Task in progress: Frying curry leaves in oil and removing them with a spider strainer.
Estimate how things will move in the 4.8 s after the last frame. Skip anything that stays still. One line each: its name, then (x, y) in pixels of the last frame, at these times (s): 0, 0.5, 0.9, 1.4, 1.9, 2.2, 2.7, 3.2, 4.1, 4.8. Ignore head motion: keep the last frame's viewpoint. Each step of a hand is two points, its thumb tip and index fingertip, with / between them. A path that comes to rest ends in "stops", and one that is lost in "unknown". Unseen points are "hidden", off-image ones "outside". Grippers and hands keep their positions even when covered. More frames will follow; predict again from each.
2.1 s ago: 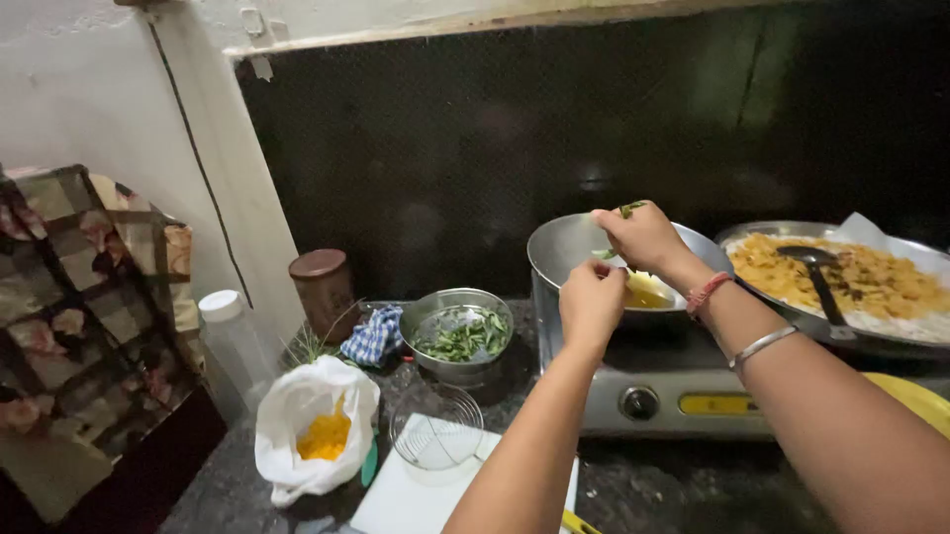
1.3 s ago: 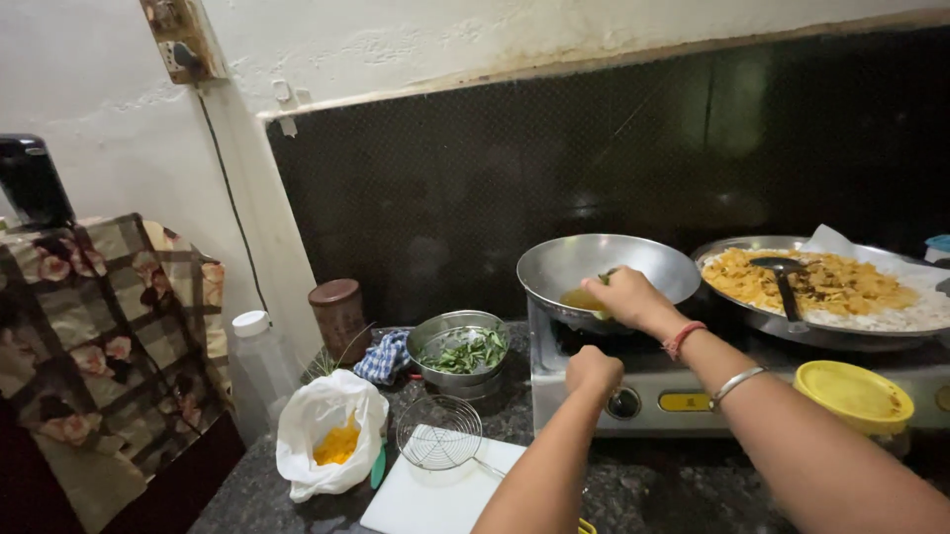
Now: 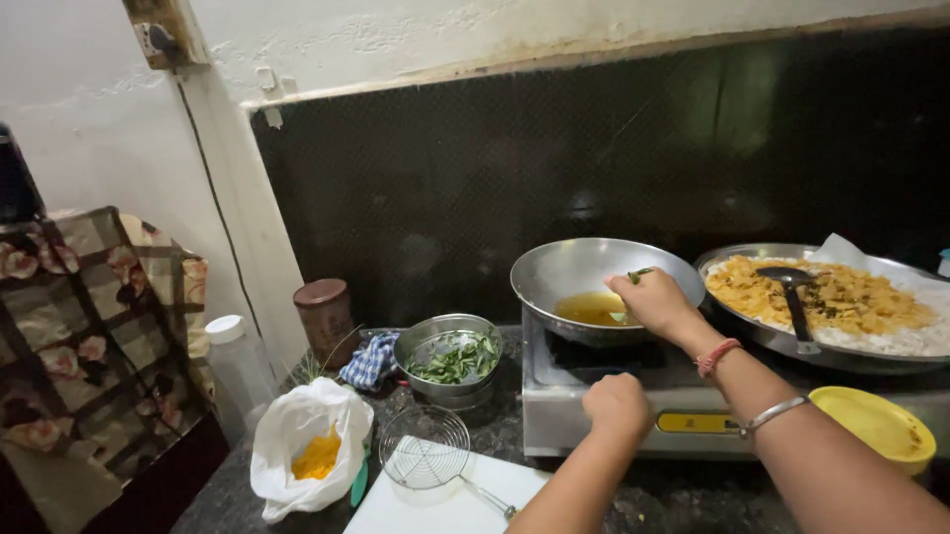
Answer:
handful of curry leaves: (635, 277) (626, 188) (603, 318) (603, 318) (635, 510) (629, 533) (657, 508) outside outside hidden
left hand: (635, 400)/(629, 397) (576, 242)/(567, 255) (537, 227)/(523, 218) (490, 316)/(493, 307) outside outside outside outside outside outside
right hand: (611, 279)/(630, 306) (608, 177)/(619, 190) (611, 137)/(620, 147) (879, 151)/(858, 266) outside outside outside outside outside outside

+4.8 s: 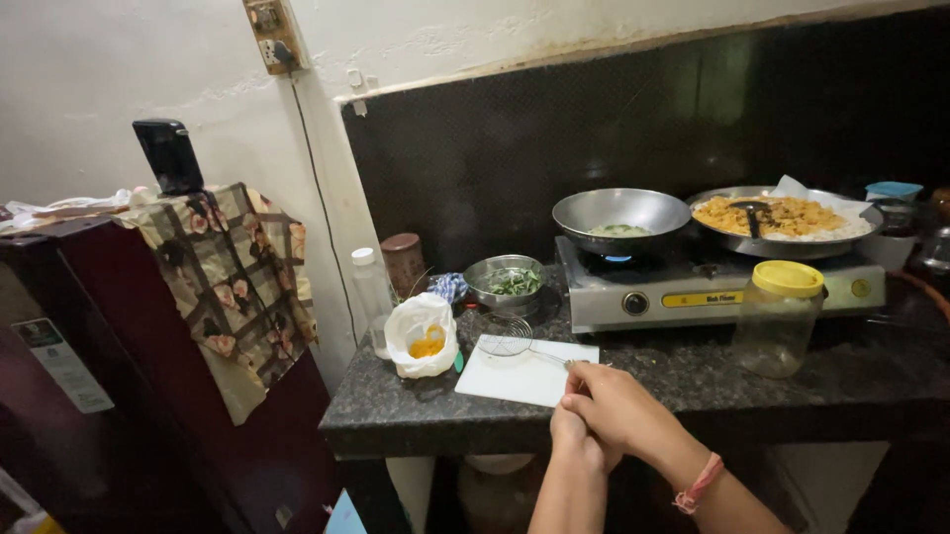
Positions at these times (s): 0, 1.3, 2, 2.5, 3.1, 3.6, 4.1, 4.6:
handful of curry leaves: hidden hidden (619, 393) (618, 350) (606, 336) (607, 345) (606, 340) (611, 348)
left hand: (573, 378)/(590, 369) (593, 353)/(620, 343) (590, 355)/(609, 352) (595, 304)/(607, 305) (590, 295)/(595, 299) (593, 307)/(597, 307) (596, 297)/(602, 304) (611, 306)/(625, 303)
right hand: (566, 400)/(574, 394) (587, 348)/(579, 361) (648, 329)/(620, 335) (625, 310)/(617, 287) (616, 273)/(599, 271) (610, 288)/(599, 289) stops

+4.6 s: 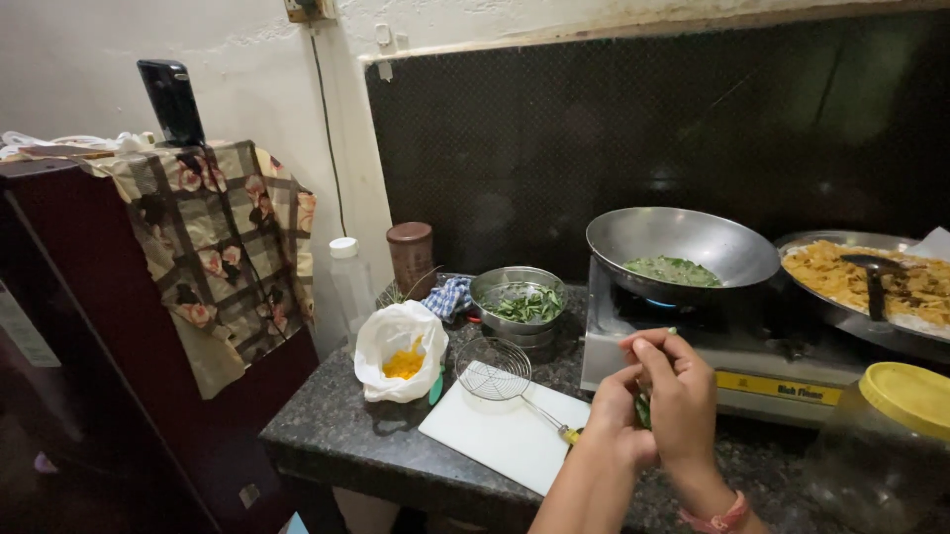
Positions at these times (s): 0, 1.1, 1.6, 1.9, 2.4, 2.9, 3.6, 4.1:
handful of curry leaves: (641, 406) (602, 394) (608, 397) (611, 399) (623, 407) (625, 412) (635, 421) (636, 425)
left hand: (644, 363)/(665, 365) (588, 359)/(634, 354) (580, 357)/(633, 352) (593, 356)/(621, 348) (610, 358)/(627, 354) (621, 365)/(638, 364) (613, 377)/(644, 375) (623, 374)/(642, 379)
right hand: (644, 343)/(627, 349) (615, 386)/(600, 379) (607, 374)/(595, 359) (628, 366)/(612, 342) (631, 369)/(627, 356) (625, 355)/(626, 347) (656, 373)/(633, 352) (635, 356)/(630, 347)

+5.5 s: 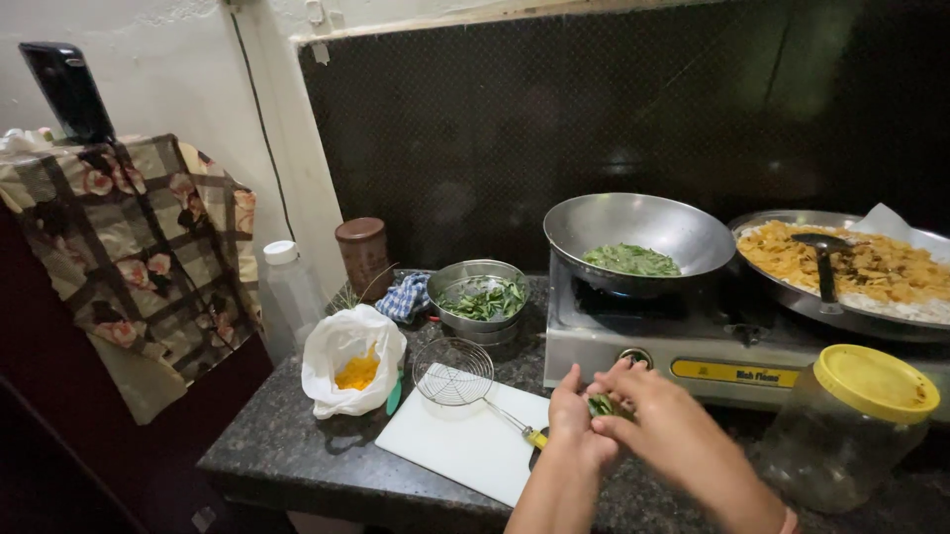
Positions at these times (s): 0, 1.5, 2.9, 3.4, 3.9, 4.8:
handful of curry leaves: (601, 405) (622, 259) stops
left hand: (578, 364)/(623, 363) (530, 333)/(583, 329) (535, 332)/(592, 338) (538, 329)/(595, 332) (514, 289)/(571, 283) (537, 310)/(600, 324)
right hand: (601, 423)/(594, 381) (663, 166)/(663, 168) (598, 387)/(588, 367) (607, 372)/(594, 359) (654, 195)/(651, 178) (583, 362)/(576, 343)

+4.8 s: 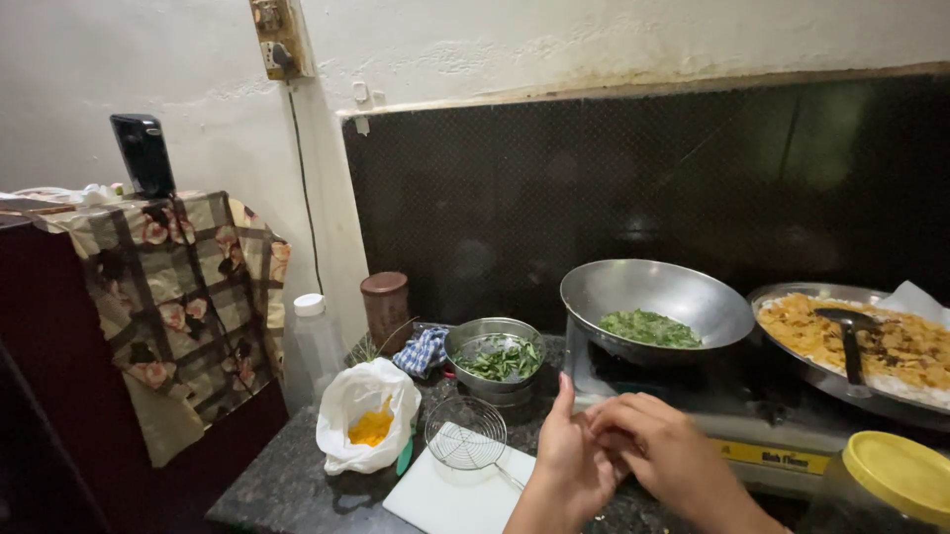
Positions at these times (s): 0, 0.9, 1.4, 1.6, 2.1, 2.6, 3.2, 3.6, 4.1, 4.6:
wire spider strainer with yellow handle: (473, 442) (473, 442) (451, 449) (489, 480) (446, 409) (500, 372) (492, 354) (509, 318) (530, 317) (522, 303)
left hand: (560, 384)/(623, 403) (569, 397)/(564, 426) (496, 457)/(486, 441) (466, 427)/(464, 417) (491, 413)/(492, 418) (490, 444)/(493, 443) (555, 440)/(549, 437) (544, 400)/(552, 406) (556, 390)/(565, 399) (552, 379)/(564, 392)
right hand: (605, 445)/(599, 426) (655, 355)/(673, 319) outside/(547, 530) outside (526, 510)/(534, 507) (573, 477)/(560, 478) (608, 425)/(597, 421) (654, 276)/(681, 258) (689, 267)/(700, 257) (635, 317)/(638, 286)

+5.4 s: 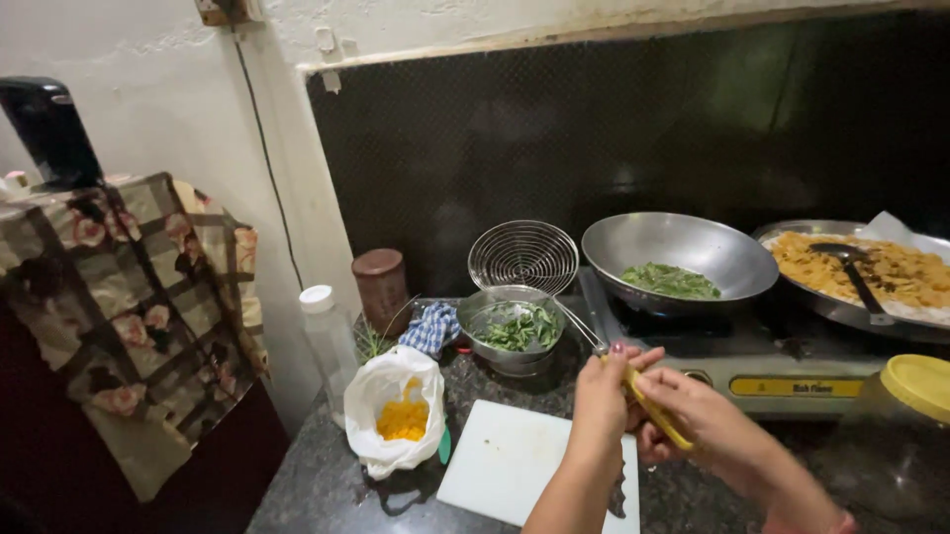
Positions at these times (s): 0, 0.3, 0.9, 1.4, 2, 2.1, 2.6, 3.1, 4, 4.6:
wire spider strainer with yellow handle: (537, 276) (602, 252) (739, 274) (666, 278) (700, 279) (684, 273) (670, 261) (697, 269) (693, 269) (663, 272)
left hand: (609, 348)/(631, 352) (645, 349)/(662, 359) (579, 333)/(603, 327) (603, 335)/(623, 332) (610, 340)/(624, 337) (612, 340)/(626, 336) (614, 345)/(630, 342) (621, 343)/(634, 344) (614, 345)/(632, 342) (613, 350)/(632, 345)
right hand: (645, 375)/(635, 390) (693, 376)/(679, 379) (804, 326)/(811, 311) (763, 317)/(755, 302) (770, 308)/(766, 299) (756, 309)/(749, 299) (763, 307)/(753, 291) (778, 317)/(771, 304) (769, 318)/(763, 306) (766, 326)/(758, 311)

